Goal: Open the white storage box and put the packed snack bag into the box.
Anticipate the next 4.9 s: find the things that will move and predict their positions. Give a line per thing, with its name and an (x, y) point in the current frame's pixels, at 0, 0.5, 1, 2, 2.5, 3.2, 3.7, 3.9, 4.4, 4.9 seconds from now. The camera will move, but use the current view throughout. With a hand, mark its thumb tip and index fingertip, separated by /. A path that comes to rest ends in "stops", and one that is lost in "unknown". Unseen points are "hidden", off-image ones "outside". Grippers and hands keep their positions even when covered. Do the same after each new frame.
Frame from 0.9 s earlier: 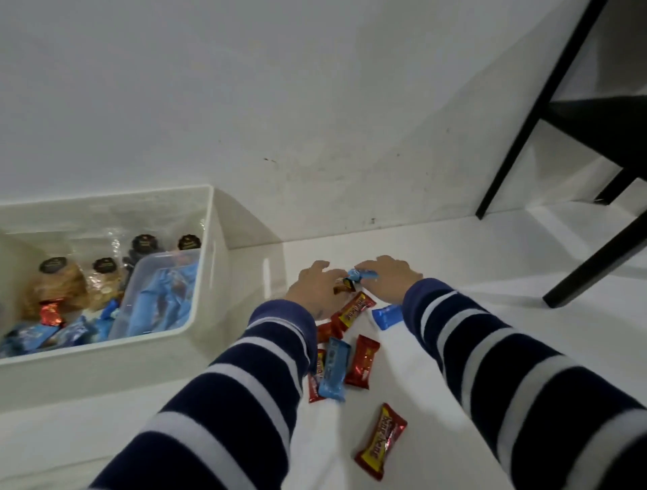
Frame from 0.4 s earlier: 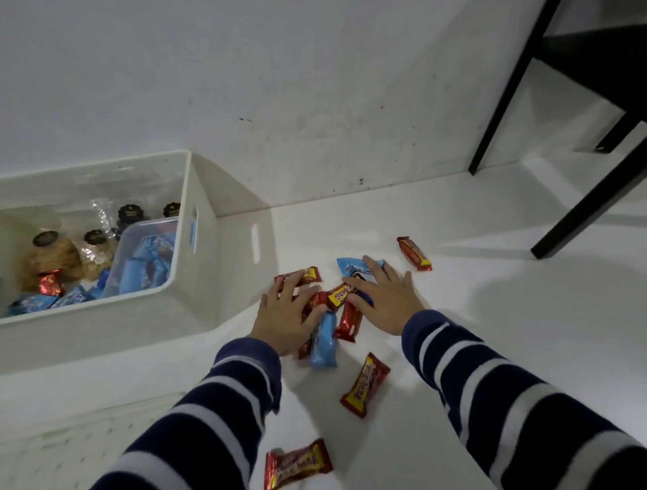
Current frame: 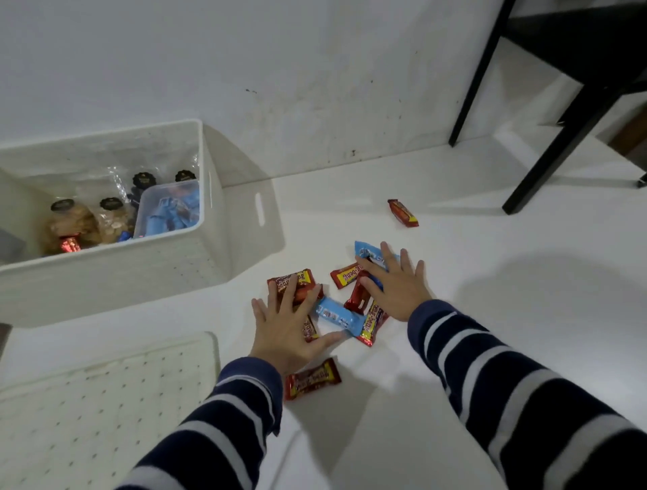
handful of red and light blue snack packets: (305, 308) (314, 300) (317, 285) (310, 291) (304, 304) (226, 279) outside outside (26, 250) hidden
handful of red and dark blue snack packets: (366, 281) (374, 278) (372, 271) (356, 292) (352, 304) (330, 241) (71, 169) (21, 175) (57, 245) hidden
left hand: (341, 331)/(318, 282) (351, 332)/(330, 289) (347, 303)/(322, 281) (317, 317)/(316, 294) (307, 323)/(309, 302) (248, 271)/(238, 275) outside outside (7, 204)/(11, 203) outside
right hand: (364, 277)/(360, 254) (386, 232)/(386, 219) (369, 266)/(368, 243) (347, 303)/(351, 280) (359, 315)/(355, 301) (318, 251)/(320, 245) (41, 186)/(48, 175) outside/(13, 194) (15, 197)/(55, 205) (7, 283)/(40, 250)

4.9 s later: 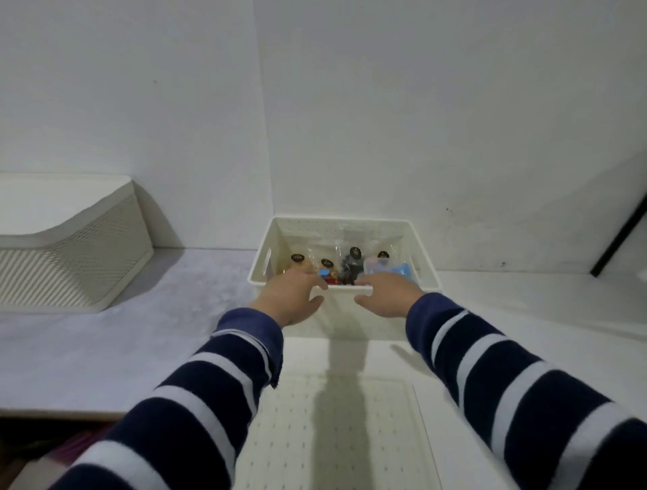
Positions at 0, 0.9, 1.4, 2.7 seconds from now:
white perforated box lid: (329, 445) (322, 441) (326, 358) (340, 268)
left hand: (323, 293)/(327, 282) outside/(194, 472) (247, 463)/(197, 402) (291, 262)/(271, 263)
right hand: (353, 294)/(354, 280) outside/(422, 447) (429, 422)/(457, 367) (400, 260)/(419, 250)

